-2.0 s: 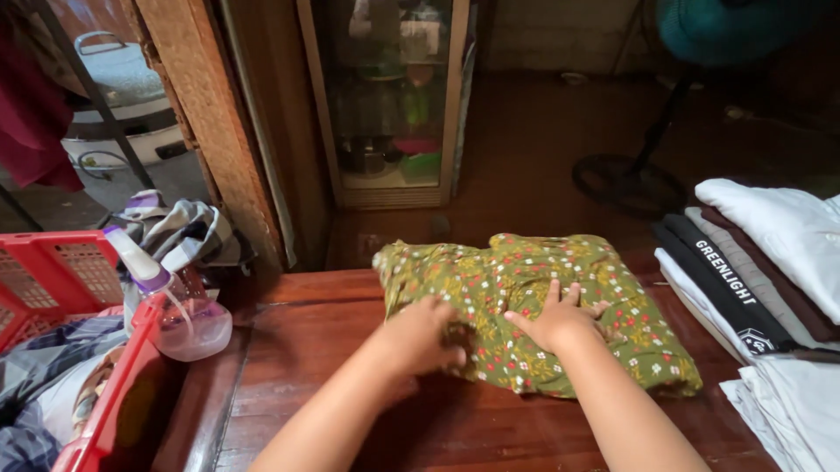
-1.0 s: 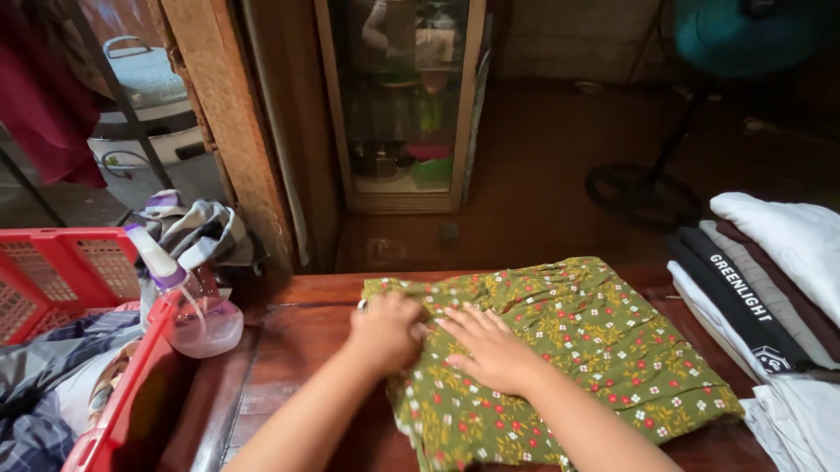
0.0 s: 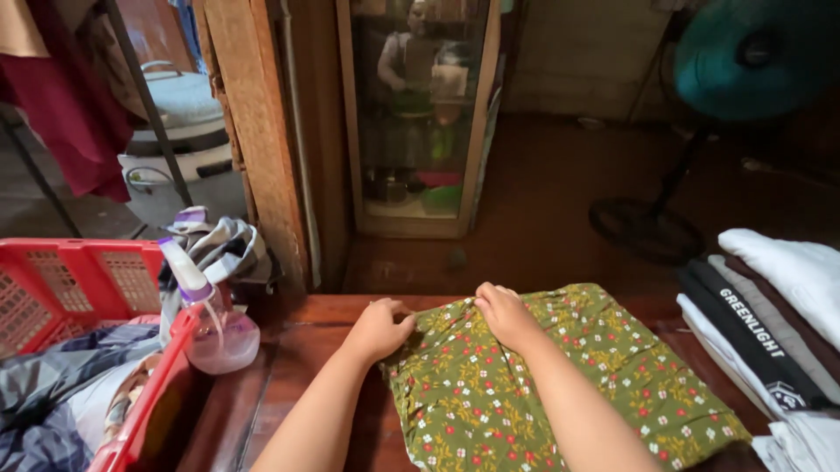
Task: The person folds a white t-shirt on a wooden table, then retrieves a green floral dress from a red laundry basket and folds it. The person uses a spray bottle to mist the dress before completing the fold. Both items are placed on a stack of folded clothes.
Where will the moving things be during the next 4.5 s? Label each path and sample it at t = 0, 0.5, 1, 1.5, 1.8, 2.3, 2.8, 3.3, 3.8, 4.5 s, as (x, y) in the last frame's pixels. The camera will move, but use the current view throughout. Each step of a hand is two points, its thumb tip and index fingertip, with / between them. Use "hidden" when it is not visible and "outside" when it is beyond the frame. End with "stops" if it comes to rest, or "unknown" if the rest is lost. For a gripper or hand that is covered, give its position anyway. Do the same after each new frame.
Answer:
green floral dress: (551, 383) (553, 384) (556, 389) (547, 383) (535, 386) (526, 387) (516, 384) (525, 387) (496, 391) (471, 400)
left hand: (415, 316)/(411, 314) (393, 303)/(384, 296) (439, 334)/(413, 340) (456, 454)/(461, 424) (391, 462)/outside (382, 463)/(378, 449) (413, 344)/(378, 339) (418, 356)/(400, 349) (404, 437)/(435, 368) (407, 407)/(398, 390)
right hand: (476, 302)/(478, 301) (494, 305)/(494, 303) (436, 350)/(424, 331) (413, 322)/(407, 306) (418, 310)/(419, 287) (428, 315)/(424, 288) (426, 304)/(434, 279) (432, 301)/(445, 278) (537, 326)/(532, 311) (524, 398)/(513, 376)

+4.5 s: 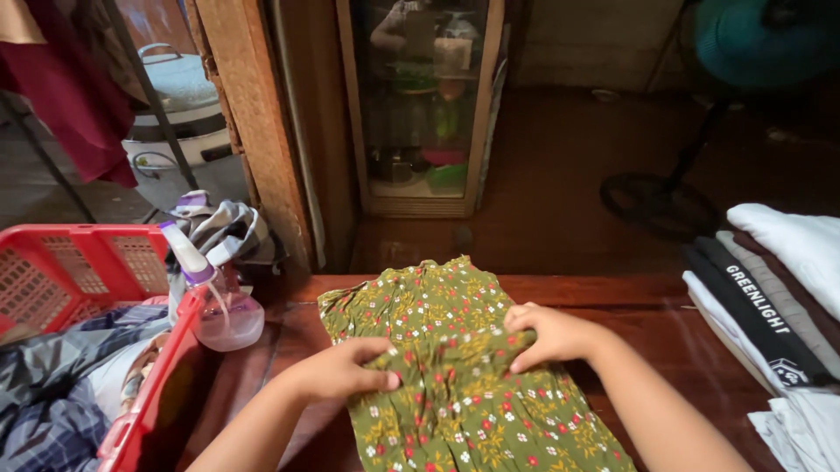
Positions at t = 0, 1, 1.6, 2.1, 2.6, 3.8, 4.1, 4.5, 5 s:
green floral dress: (459, 374) (447, 369) (442, 366) (460, 256) (462, 348) (454, 333) (446, 356) stops
left hand: (396, 381)/(388, 364) (376, 368)/(378, 342) (364, 371)/(350, 294) (366, 270)/(367, 201) (364, 397)/(368, 379) (360, 358)/(366, 304) (349, 404)/(373, 370) (364, 319)/(348, 328) (388, 344)/(364, 347)
right hand: (512, 372)/(503, 351) (521, 380)/(532, 313) (516, 358)/(522, 320) (565, 269)/(556, 208) (582, 383)/(571, 387) (544, 357)/(535, 321) (542, 404)/(517, 372) (535, 308)/(519, 308) (513, 334)/(523, 355)

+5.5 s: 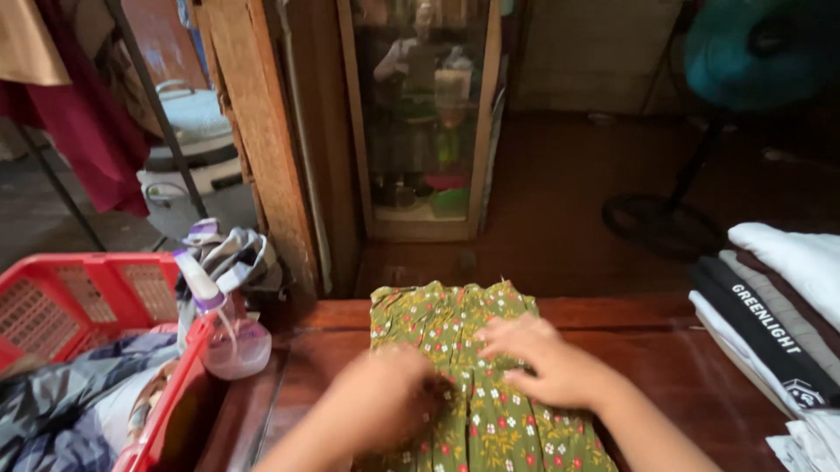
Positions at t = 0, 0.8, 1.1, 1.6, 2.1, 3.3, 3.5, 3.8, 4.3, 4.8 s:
green floral dress: (470, 383) (461, 393) (456, 383) (464, 364) (478, 391) (465, 325) (463, 334) (464, 332) (453, 341) (495, 402)
left hand: (418, 417)/(429, 390) (375, 336)/(399, 350) (359, 379)/(379, 344) (365, 351)/(372, 315) (395, 324)/(378, 333) (382, 388)/(371, 351) (366, 398)/(359, 356) (365, 398)/(365, 368) (452, 421)/(453, 423) (396, 350)/(383, 333)
right hand: (507, 378)/(483, 366) (515, 367)/(491, 385) (537, 366)/(516, 357) (491, 351)/(482, 315) (539, 331)/(559, 340) (570, 363)/(566, 307) (583, 364)/(576, 325) (583, 361)/(580, 330) (499, 380)/(481, 341) (497, 354)/(488, 347)

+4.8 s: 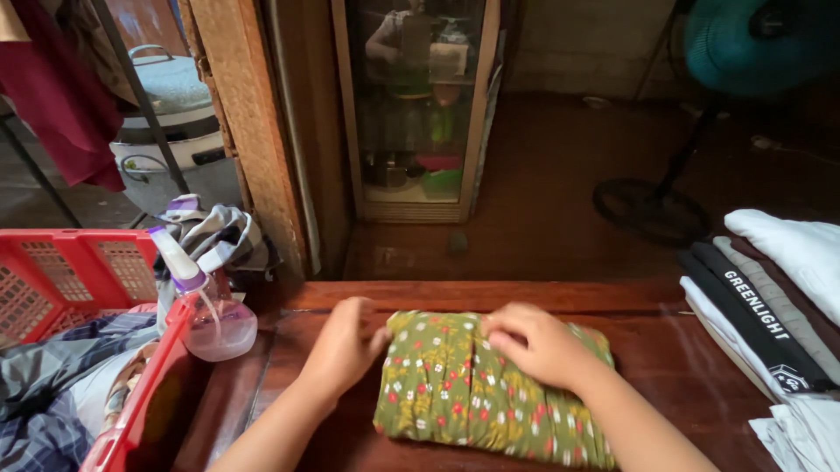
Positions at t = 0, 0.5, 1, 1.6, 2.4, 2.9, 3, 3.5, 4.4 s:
green floral dress: (488, 388) (480, 394) (478, 413) (482, 413) (473, 407) (478, 395) (483, 392) (493, 372) (499, 367)
left hand: (390, 335)/(376, 318) (376, 326)/(370, 331) (408, 360)/(390, 366) (432, 357)/(403, 359) (391, 331)/(381, 340) (369, 310)/(361, 326) (377, 310)/(371, 331) (375, 331)/(367, 341) (363, 381)/(365, 360)
right hand: (492, 340)/(483, 333) (483, 331)/(486, 336) (469, 351)/(464, 354) (479, 339)/(480, 350) (482, 335)/(478, 337) (493, 326)/(492, 332) (498, 324)/(499, 331) (519, 312)/(518, 319) (529, 309)/(534, 323)

